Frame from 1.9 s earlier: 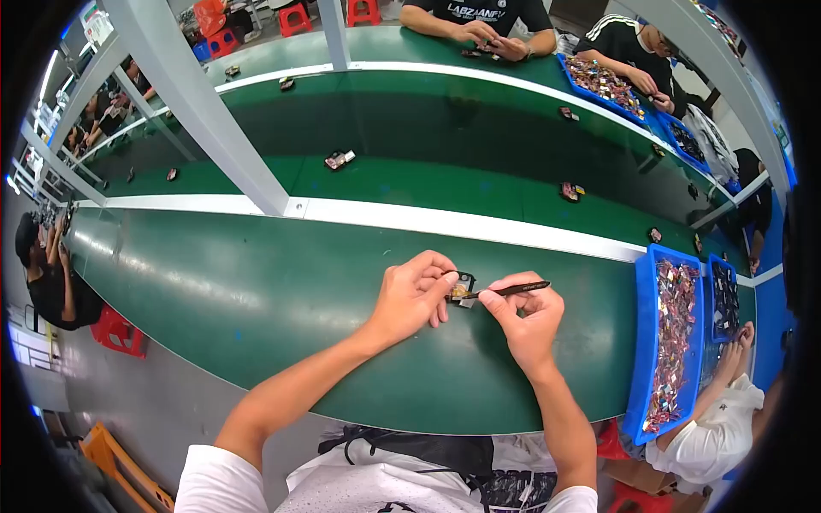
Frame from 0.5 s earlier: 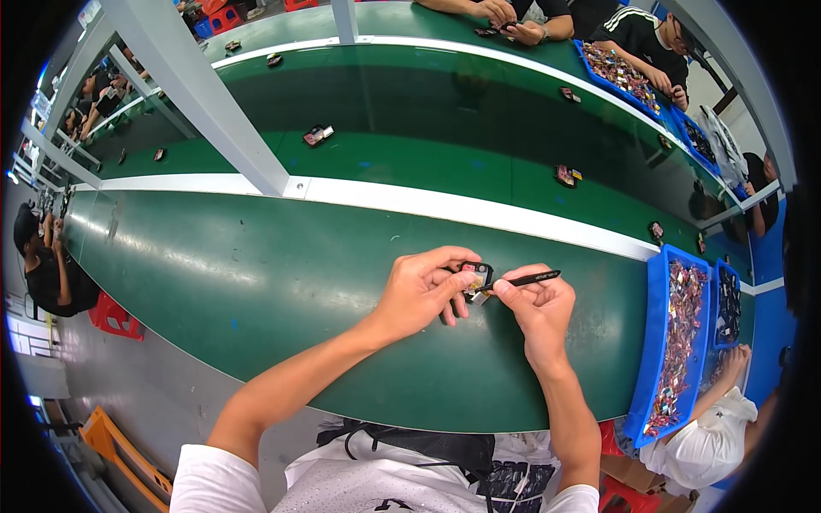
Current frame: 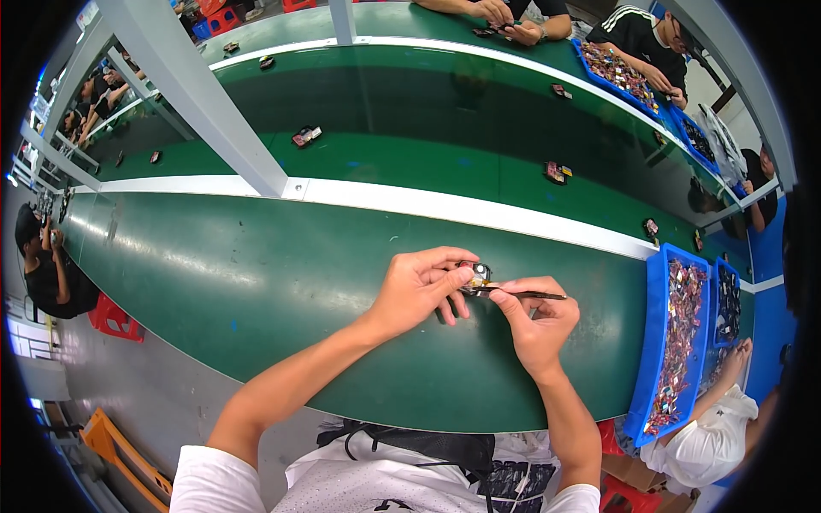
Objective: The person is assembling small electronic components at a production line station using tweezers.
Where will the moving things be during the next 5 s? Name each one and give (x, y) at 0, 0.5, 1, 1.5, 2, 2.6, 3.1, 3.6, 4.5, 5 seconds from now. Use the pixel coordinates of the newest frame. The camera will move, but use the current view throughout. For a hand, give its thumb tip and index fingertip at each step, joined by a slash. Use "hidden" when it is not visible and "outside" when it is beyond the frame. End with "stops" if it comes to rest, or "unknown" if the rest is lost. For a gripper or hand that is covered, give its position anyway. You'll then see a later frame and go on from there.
black tweezers: (523, 294) (522, 294) (522, 292) (521, 302) (517, 313) (522, 284) (516, 280) (525, 274) (526, 285) (534, 281)
small black electronic module: (475, 278) (475, 276) (476, 281) (479, 281) (480, 284) (383, 130) (349, 139) stops
small black electronic module: (557, 172) (557, 172) (557, 172) (557, 172) (557, 172) (557, 172) (551, 174) (580, 224) (490, 262) (498, 266)
left hand: (468, 272)/(476, 262) (466, 270)/(475, 257) (467, 273)/(474, 261) (469, 272)/(477, 263) (476, 282)/(481, 270) (371, 124)/(363, 119) (492, 147)/(482, 149) (468, 182)/(466, 183) (474, 257)/(477, 248) (479, 261)/(482, 252)
right hand: (496, 289)/(506, 287) (494, 289)/(502, 288) (495, 289)/(505, 286) (493, 298)/(502, 293) (488, 304)/(496, 305) (504, 280)/(517, 279) (503, 277)/(513, 276) (507, 274)/(518, 270) (507, 282)/(517, 279) (516, 278)/(524, 273)

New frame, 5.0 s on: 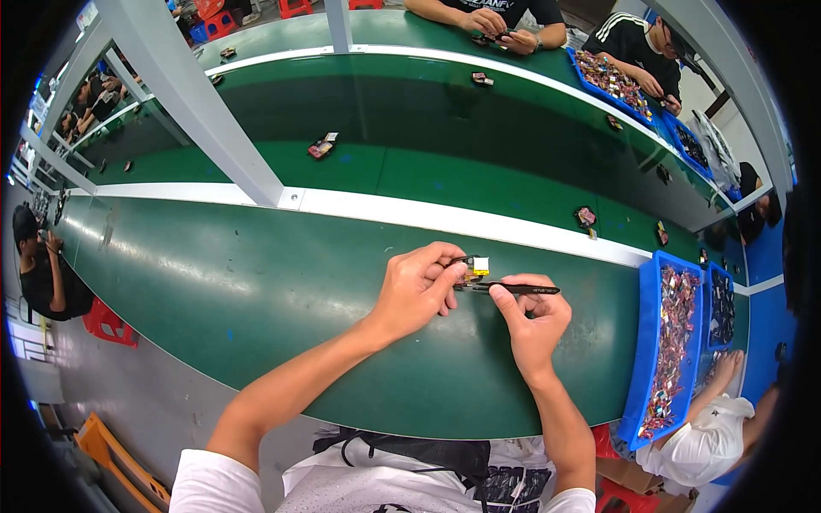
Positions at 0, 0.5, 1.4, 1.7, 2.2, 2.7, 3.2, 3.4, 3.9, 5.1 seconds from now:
black tweezers: (516, 289) (517, 285) (517, 300) (516, 301) (512, 298) (511, 298) (508, 308) (506, 312) (504, 307) (527, 309)
small black electronic module: (471, 272) (473, 277) (472, 282) (471, 282) (470, 285) (468, 285) (468, 286) (468, 287) (466, 283) (461, 305)
left hand: (460, 269)/(463, 260) (463, 275)/(468, 266) (464, 270)/(474, 267) (463, 272)/(472, 268) (463, 273)/(473, 272) (461, 272)/(472, 276) (463, 272)/(472, 275) (463, 271)/(472, 275) (461, 268)/(468, 270) (482, 277)/(488, 275)
right hand: (497, 286)/(505, 281) (497, 287)/(504, 281) (489, 295)/(498, 292) (487, 295)/(497, 292) (487, 295)/(497, 291) (487, 297)/(496, 293) (480, 303)/(491, 299) (477, 307)/(488, 303) (481, 303)/(491, 298) (508, 302)/(511, 301)

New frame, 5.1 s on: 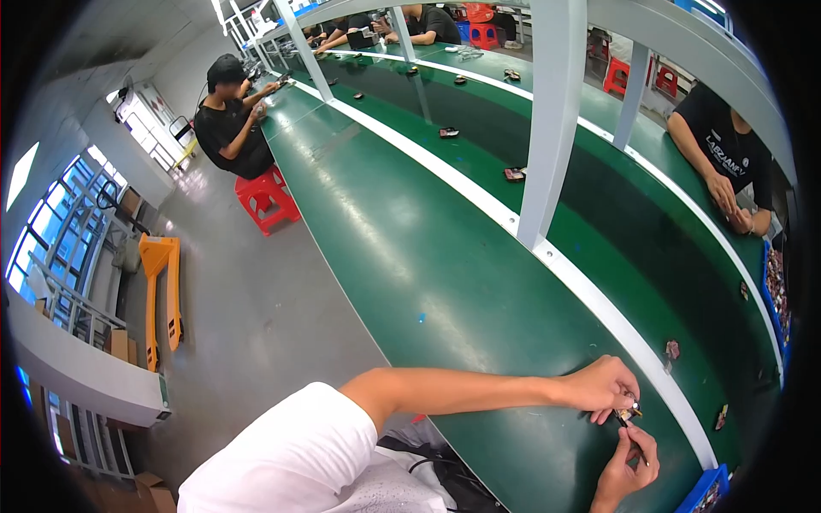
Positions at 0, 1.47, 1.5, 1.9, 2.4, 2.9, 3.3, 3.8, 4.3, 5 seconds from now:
small black electronic module: (627, 412) (623, 247) stops
small black electronic module: (671, 349) (645, 323) (644, 324) (640, 317) (605, 394) (604, 409) (605, 410) (609, 416) (613, 413) (619, 419)
left hand: (628, 401)/(629, 402) (649, 328)/(656, 318) (648, 326)/(655, 316) (649, 311)/(646, 306) (613, 381)/(607, 384) (606, 399)/(607, 396) (606, 400)/(610, 395) (608, 409)/(615, 404) stops

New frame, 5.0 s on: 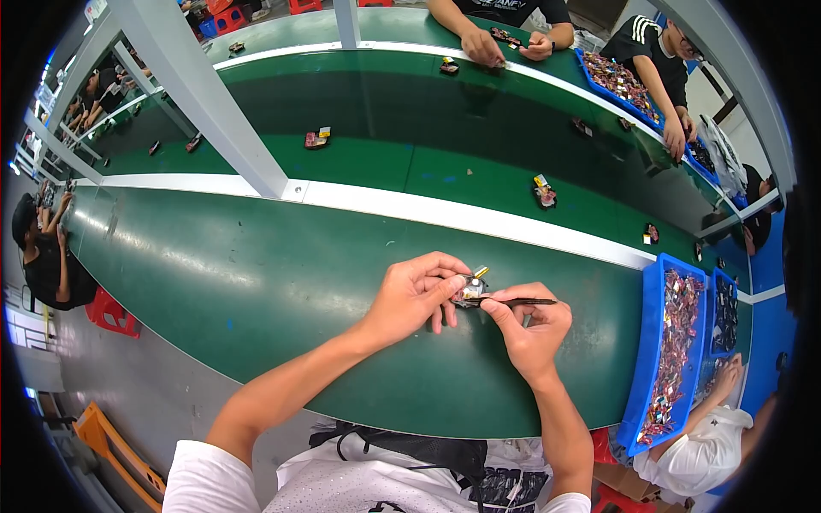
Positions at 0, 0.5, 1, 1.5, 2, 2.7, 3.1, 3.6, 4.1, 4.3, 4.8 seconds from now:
black tweezers: (516, 301) (516, 303) (516, 302) (509, 317) (499, 317) (513, 293) (510, 292) (522, 291) (520, 287) stops
small black electronic module: (470, 291) (470, 286) (468, 285) (467, 287) (471, 289) (394, 159) stops
small black electronic module: (544, 194) (544, 194) (544, 194) (544, 194) (544, 194) (544, 194) (534, 199) (558, 297) (474, 286) (468, 285) (467, 288)
left hand: (460, 279)/(467, 275) (462, 282)/(469, 270) (460, 280)/(468, 268) (464, 290)/(469, 273) (459, 285)/(464, 276) (459, 173)/(447, 178) (479, 177)/(458, 181) (447, 238)/(443, 237) (455, 267)/(454, 267) (455, 272)/(456, 269) (459, 275)/(466, 270)
right hand: (488, 299)/(496, 296) (491, 297)/(499, 295) (489, 299)/(500, 293) (481, 309)/(488, 308) (476, 308)/(482, 309) (496, 287)/(508, 286) (495, 290)/(507, 286) (498, 292)/(512, 283) (498, 288)/(507, 283) stops

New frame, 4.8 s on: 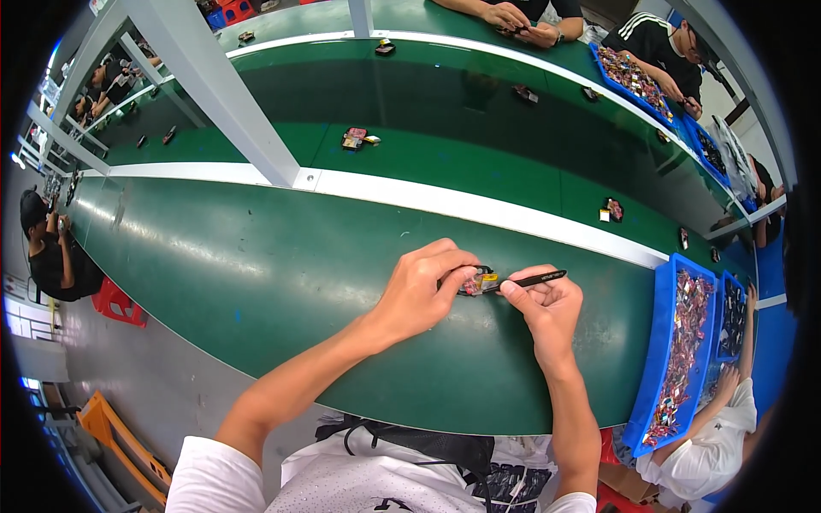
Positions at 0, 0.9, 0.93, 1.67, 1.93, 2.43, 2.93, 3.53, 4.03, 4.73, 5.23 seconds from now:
black tweezers: (529, 281) (531, 282) (533, 280) (528, 295) (525, 297) (526, 297) (527, 296) (521, 304) (517, 309) (506, 325) (509, 303)
small black electronic module: (477, 281) (478, 286) (480, 284) (480, 282) (478, 282) (478, 282) (476, 280) (477, 282) (474, 286) (472, 290) (464, 258)
left hand: (467, 269)/(475, 263) (469, 270)/(476, 271) (469, 269)/(476, 270) (466, 264)/(481, 265) (467, 265)/(482, 265) (466, 269)/(482, 264) (464, 266)/(480, 264) (464, 267)/(481, 266) (465, 269)/(482, 265) (469, 288)/(477, 276) (462, 254)/(465, 245)
right hand: (507, 284)/(513, 278) (507, 287)/(513, 278) (507, 287)/(513, 278) (499, 293)/(508, 288) (497, 294)/(507, 290) (496, 294)/(507, 291) (498, 293)/(511, 287) (492, 300)/(503, 295) (488, 304)/(498, 299) (483, 311)/(484, 315) (488, 298)/(496, 298)

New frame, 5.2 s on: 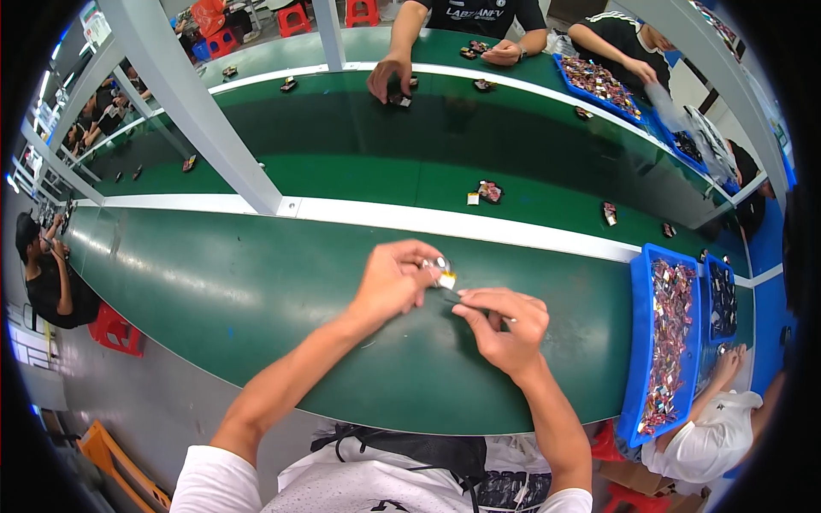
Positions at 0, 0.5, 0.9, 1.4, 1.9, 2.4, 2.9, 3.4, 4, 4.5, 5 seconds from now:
black tweezers: (480, 308) (482, 292) (481, 291) (482, 296) (499, 283) (492, 289) (490, 291) (492, 289) (501, 289) (500, 304) (499, 308)
small black electronic module: (439, 272) (385, 131) (348, 162) stops
small black electronic module: (489, 191) (489, 191) (482, 188) (440, 185) (417, 268) (424, 279) (428, 284) (430, 287) stops
left hand: (435, 267)/(437, 259) (409, 149)/(403, 137) (467, 190)/(483, 182) (425, 180)/(419, 178) (417, 253)/(416, 250) (432, 277)/(431, 270) (436, 286)/(436, 277) (437, 288)/(437, 279) (436, 282)/(443, 274) (432, 274)/(441, 274) (431, 274)/(440, 275)
right hand: (460, 305)/(467, 304) (466, 290)/(477, 288) (468, 289)/(478, 287) (467, 292)/(477, 289) (480, 288)/(490, 280) (470, 292)/(479, 286) (469, 295)/(477, 289) (469, 294)/(475, 289) (477, 294)/(485, 287) (471, 300)/(483, 298) (468, 305)/(478, 302)

